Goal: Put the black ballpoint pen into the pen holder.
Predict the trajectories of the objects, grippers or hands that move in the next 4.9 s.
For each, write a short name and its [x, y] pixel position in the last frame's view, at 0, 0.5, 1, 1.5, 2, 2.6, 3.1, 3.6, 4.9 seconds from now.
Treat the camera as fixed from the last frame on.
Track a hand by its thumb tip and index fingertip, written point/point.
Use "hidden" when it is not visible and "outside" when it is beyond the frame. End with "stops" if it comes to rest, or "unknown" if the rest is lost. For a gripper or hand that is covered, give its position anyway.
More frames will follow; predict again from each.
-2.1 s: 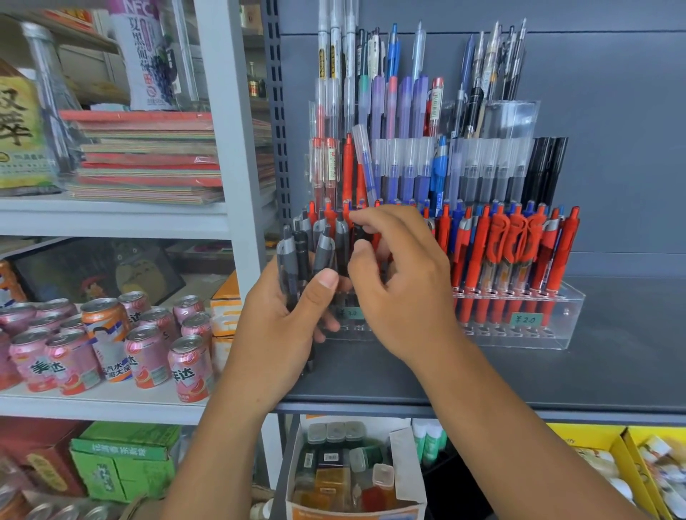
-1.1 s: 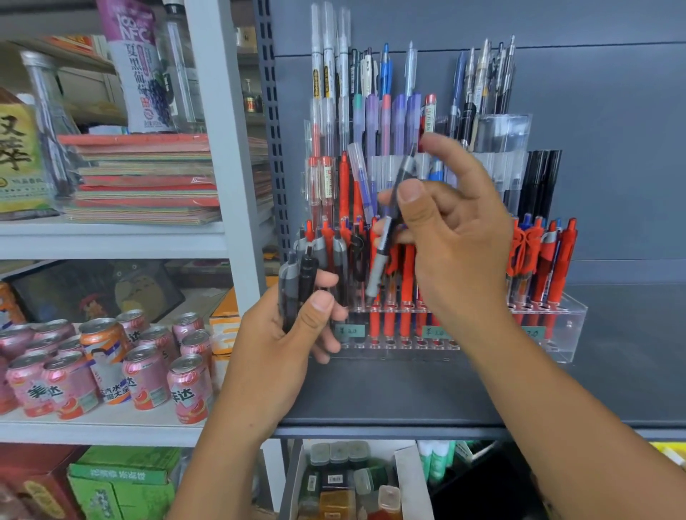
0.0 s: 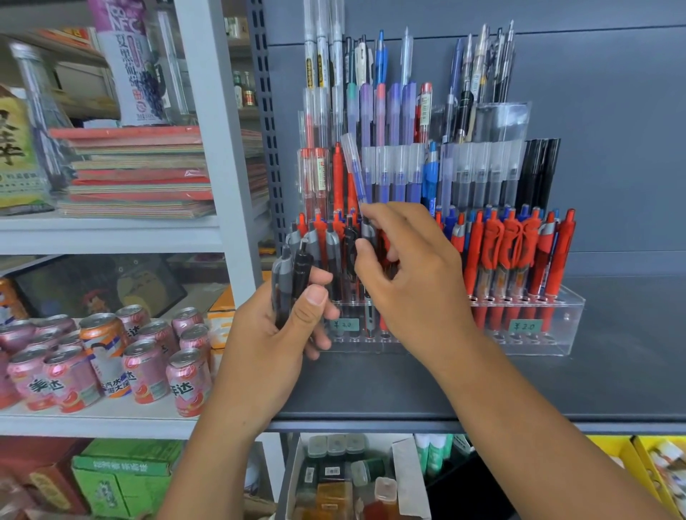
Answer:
black ballpoint pen: [300, 289] [307, 286] [322, 285] [350, 279] [427, 225] [416, 230] [397, 244] [386, 268] [386, 274]
gray-grip black ballpoint pen: [282, 297] [289, 295] [290, 300] [292, 299] [295, 298] [304, 283] [307, 281] [314, 281] [418, 215]
left hand: [319, 288]/[330, 277] [326, 288]/[324, 267] [330, 286]/[346, 312] [332, 283]/[355, 298] [330, 285]/[346, 291] [306, 289]/[323, 305] [307, 291]/[330, 311] [322, 289]/[332, 314] [347, 319]/[322, 335]
right hand: [364, 239]/[363, 206] [365, 244]/[357, 229] [338, 265]/[334, 270] [368, 236]/[355, 244] [450, 186]/[462, 152] [443, 193]/[442, 149] [411, 216]/[409, 172] [399, 238]/[382, 209] [422, 173]/[431, 117]

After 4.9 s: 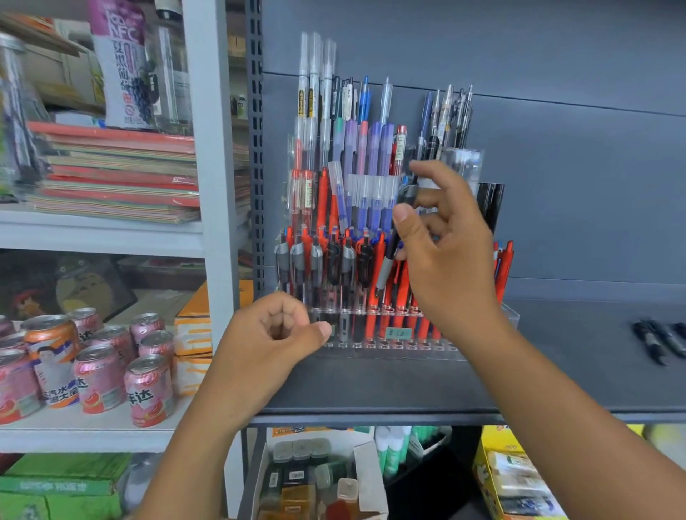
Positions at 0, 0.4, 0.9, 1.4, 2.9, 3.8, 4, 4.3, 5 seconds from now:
gray-grip black ballpoint pen: [394, 238] [375, 286] [381, 289] stops
left hand: [327, 324]/[304, 337] [324, 323]/[304, 335] [326, 324]/[308, 336] [363, 306]/[348, 289] outside/[678, 324] outside outside/[639, 306] outside outside
right hand: [400, 204]/[409, 161] [378, 256]/[368, 244] [396, 273]/[383, 249] [441, 312]/[442, 266] outside outside outside outside outside

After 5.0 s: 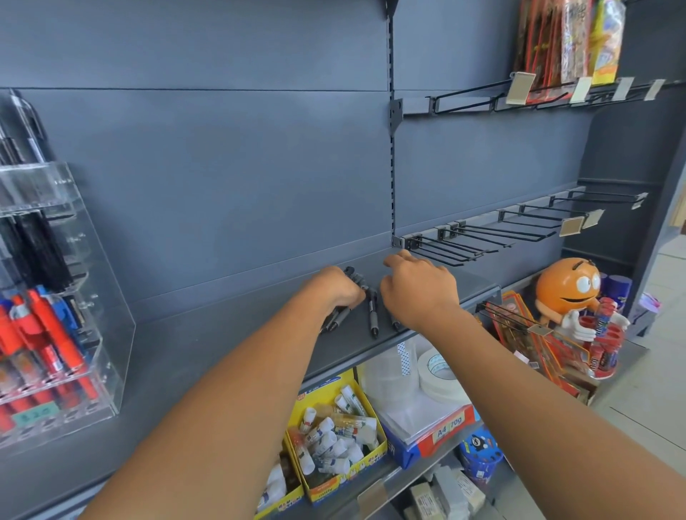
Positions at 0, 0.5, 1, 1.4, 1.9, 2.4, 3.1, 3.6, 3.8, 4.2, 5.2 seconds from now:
left hand: [352, 302]/[342, 297] [335, 282]/[328, 280] [306, 280]/[296, 278] [284, 272]/[284, 280] [127, 338]/[101, 349] outside outside outside outside outside outside
right hand: [389, 274]/[389, 264] [381, 277]/[380, 265] [354, 267]/[348, 249] [327, 268]/[324, 248] [186, 309]/[194, 291] outside outside outside outside outside outside

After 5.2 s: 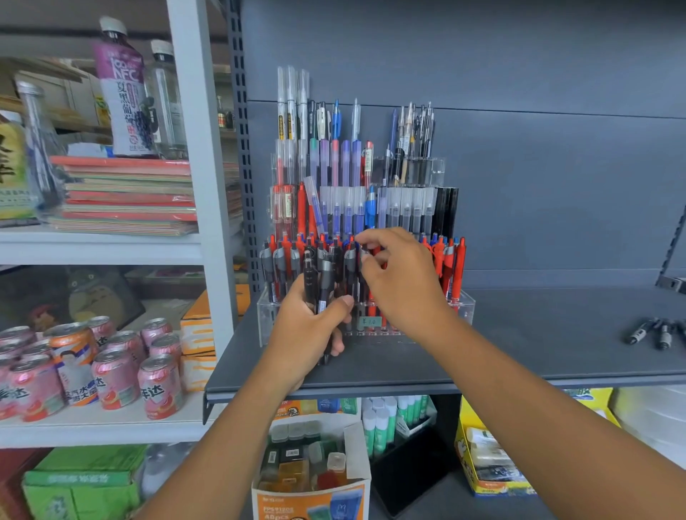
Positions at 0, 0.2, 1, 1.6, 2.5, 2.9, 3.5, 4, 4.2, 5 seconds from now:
black ballpoint pen: hidden hidden [358, 255] [390, 236] [374, 275] [374, 276] stops
gray-grip black ballpoint pen: [325, 297] [322, 294] [322, 303] [325, 304] [333, 303] [336, 301] [349, 292] [395, 243] [394, 246] [387, 276]
black ballpoint pen: hidden hidden hidden hidden [323, 287] [325, 284] [336, 278] [330, 279] [330, 280] [337, 277]
left hand: [348, 294]/[339, 286] [342, 287]/[335, 283] [347, 290]/[339, 283] [323, 298]/[335, 283] [346, 289]/[348, 277] [346, 287]/[351, 292] [350, 287]/[353, 300] [326, 297]/[334, 291] [335, 290]/[334, 300] [341, 282]/[331, 282]
right hand: [368, 252]/[353, 234] [364, 248]/[352, 233] [364, 230]/[356, 225] [394, 210]/[398, 173] [377, 250]/[371, 227] [364, 244]/[360, 235] [355, 258]/[350, 255] [403, 215]/[407, 180] [401, 220]/[402, 187] [391, 247]/[385, 224]

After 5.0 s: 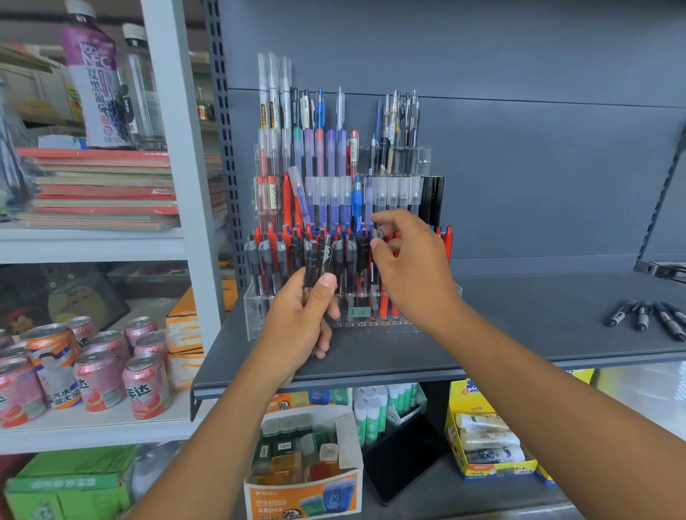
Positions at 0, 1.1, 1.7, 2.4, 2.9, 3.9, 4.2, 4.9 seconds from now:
black ballpoint pen: [325, 268] [368, 242] [401, 235] [389, 263] [389, 265] stops
black ballpoint pen: [311, 279] [312, 282] [329, 290] [333, 294] [334, 296] [414, 242] [401, 271] [402, 270]
left hand: [329, 273]/[319, 273] [332, 277]/[339, 282] [334, 288]/[347, 282] [345, 294]/[341, 276] [347, 295]/[345, 274] [349, 299]/[332, 307] [349, 300]/[334, 308] [341, 289]/[333, 294]
right hand: [378, 237]/[371, 213] [392, 201]/[385, 190] [410, 198]/[404, 168] [395, 233]/[389, 209] [340, 255]/[340, 257] [407, 215]/[419, 180] [406, 236]/[399, 221] [409, 268]/[406, 231]

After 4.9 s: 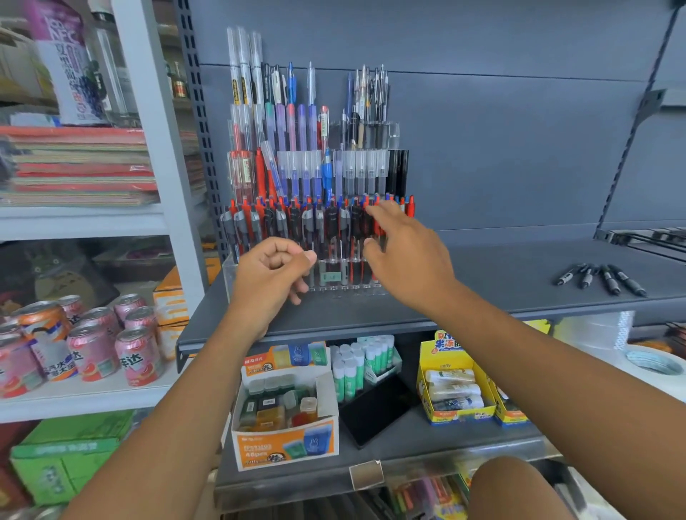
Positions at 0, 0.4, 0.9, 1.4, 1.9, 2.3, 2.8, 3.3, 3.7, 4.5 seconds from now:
bunch of gray-grip black pens: [598, 278] [598, 278] [598, 278] [598, 278] [598, 278] [603, 268] [580, 230] [497, 223] [390, 231] [346, 257]
left hand: [311, 255]/[303, 260] [328, 278]/[319, 245] [402, 281]/[394, 240] [543, 274]/[526, 250] [628, 266]/[576, 267] [617, 278]/[596, 266] [580, 240]/[576, 233] [525, 227]/[515, 220] [411, 231]/[415, 213] [370, 261]/[372, 275]
right hand: [371, 234]/[370, 201] [390, 260]/[388, 220] [457, 272]/[459, 231] [599, 281]/[602, 248] [672, 269]/[671, 269] outside [657, 266]/[658, 259] [550, 251]/[553, 239] [440, 254]/[442, 238] [363, 221]/[364, 240]

